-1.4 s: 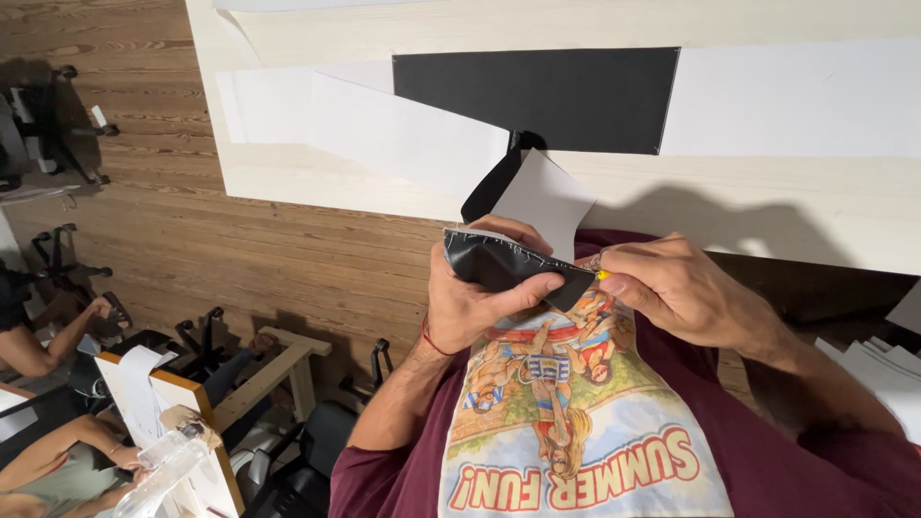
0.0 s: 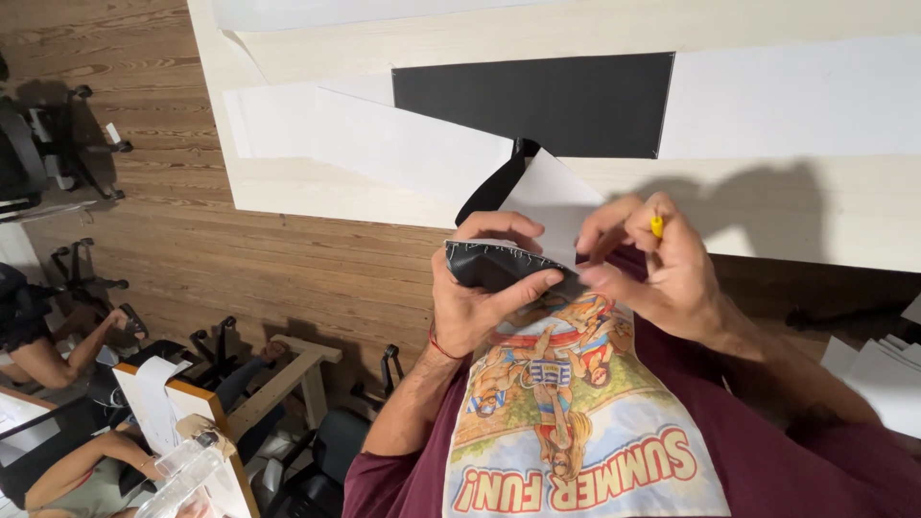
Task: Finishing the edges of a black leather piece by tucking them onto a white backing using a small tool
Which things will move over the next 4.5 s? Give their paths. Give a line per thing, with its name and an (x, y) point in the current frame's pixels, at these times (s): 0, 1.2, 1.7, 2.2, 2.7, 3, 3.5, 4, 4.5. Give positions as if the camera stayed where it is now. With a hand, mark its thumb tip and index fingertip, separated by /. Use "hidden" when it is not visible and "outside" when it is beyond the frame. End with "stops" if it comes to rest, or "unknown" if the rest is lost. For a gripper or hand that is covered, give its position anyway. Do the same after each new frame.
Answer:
black leather strip with white backing ends: (501, 252) (487, 261) (476, 256) (486, 255) (478, 255) (477, 258) (479, 259) stops
yellow-handled seam ripper: (656, 226) (629, 225) (651, 159) (634, 211) (580, 285) (572, 283) (560, 285) (601, 255) (629, 241)
left hand: (558, 277)/(533, 229) (545, 278)/(523, 244) (534, 292)/(526, 249) (541, 275)/(527, 246) (534, 275)/(523, 262) (537, 280)/(524, 266) (539, 287)/(528, 262) (540, 281)/(531, 255) (563, 286)/(542, 231)
right hand: (582, 273)/(639, 258) (555, 261)/(614, 250) (590, 210)/(616, 187) (559, 265)/(623, 238) (586, 285)/(613, 296) (576, 287)/(599, 296) (572, 278)/(580, 314) (583, 275)/(594, 282) (561, 268)/(615, 272)

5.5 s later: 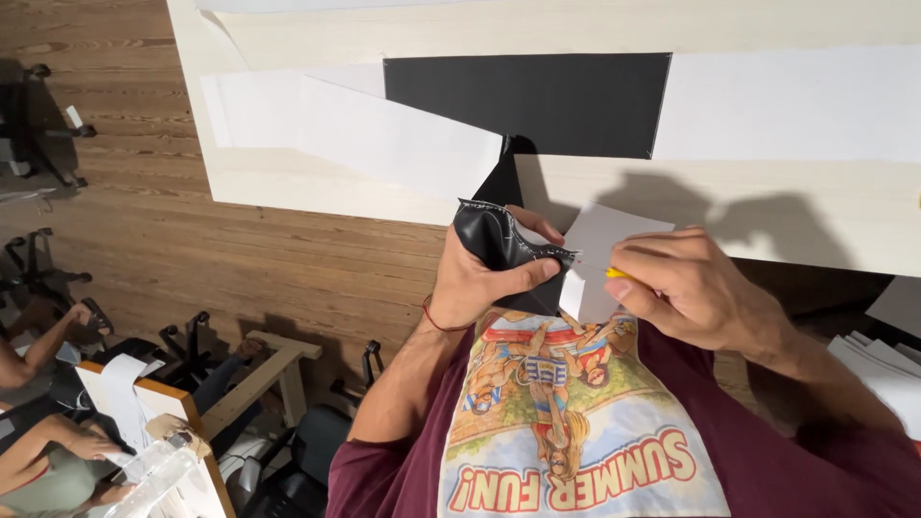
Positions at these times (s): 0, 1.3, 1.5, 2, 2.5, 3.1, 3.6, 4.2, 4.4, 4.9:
black leather strip with white backing ends: (497, 235) (493, 239) (490, 242) (488, 241) (460, 234) (473, 238) (473, 238) (473, 237) (470, 234) (471, 229)
yellow-handled seam ripper: (613, 272) (593, 273) (593, 277) (587, 272) (648, 267) (577, 272) (575, 269) (566, 260) (566, 257) (565, 250)
left hand: (561, 269)/(555, 239) (556, 277)/(551, 250) (557, 284)/(548, 254) (551, 275)/(539, 247) (516, 252)/(499, 237) (526, 264)/(510, 238) (530, 265)/(514, 240) (536, 265)/(516, 245) (526, 256)/(507, 238) (532, 251)/(512, 234)
right hand: (614, 277)/(619, 292) (600, 275)/(599, 294) (605, 274)/(603, 303) (592, 275)/(596, 311) (643, 265)/(668, 305) (586, 281)/(589, 291) (583, 273)/(580, 284) (576, 255)/(577, 294) (576, 256)/(579, 300) (575, 248)/(583, 295)

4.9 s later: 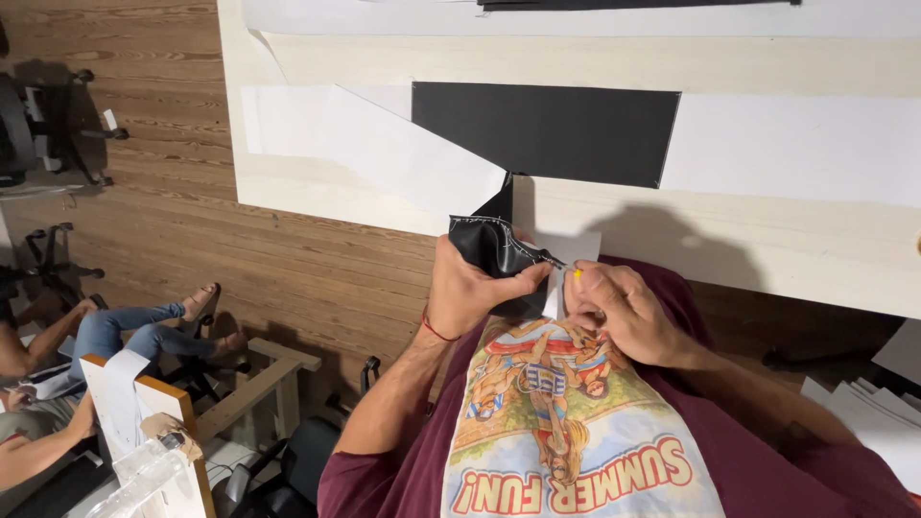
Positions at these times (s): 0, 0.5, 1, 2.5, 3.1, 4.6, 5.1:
black leather strip with white backing ends: (489, 245) (488, 247) (503, 257) (529, 240) (517, 284) (830, 31) outside
yellow-handled seam ripper: (577, 272) (630, 237) (620, 190) (712, 170) (643, 147) hidden outside
left hand: (546, 270)/(527, 252) (544, 277)/(531, 239) (554, 285)/(541, 279) (529, 237)/(522, 227) (506, 288)/(510, 262) (339, 90)/(350, 79) (313, 14)/outside
right hand: (587, 270)/(591, 316) (593, 268)/(613, 271) (570, 256)/(609, 230) (602, 207)/(678, 198) (629, 250)/(631, 183) unknown

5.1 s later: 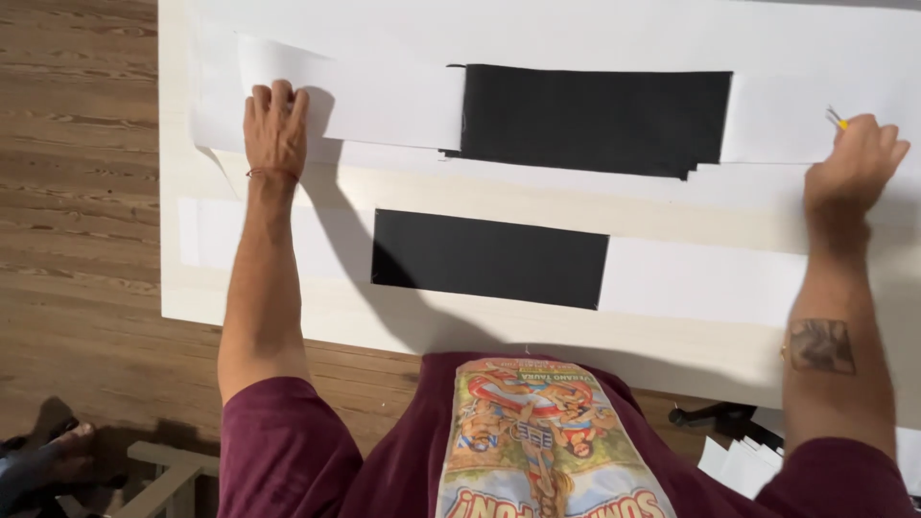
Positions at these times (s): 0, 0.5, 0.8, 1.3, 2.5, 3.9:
black leather strip with white backing ends: (594, 115) (598, 97) stops
yellow-handled seam ripper: (842, 125) (728, 99) (658, 83) (539, 56) (609, 72) (775, 81)
left hand: (283, 111)/(297, 99) (279, 140)/(290, 98) (456, 131)/(446, 120) (473, 102)/(469, 105) (456, 62)/(456, 66) (602, 246)/(607, 242)
right hand: (858, 144)/(846, 142) (869, 144)/(832, 165) (739, 139)/(723, 148) (504, 90)/(524, 69) (572, 83)/(599, 76) (733, 103)/(764, 90)

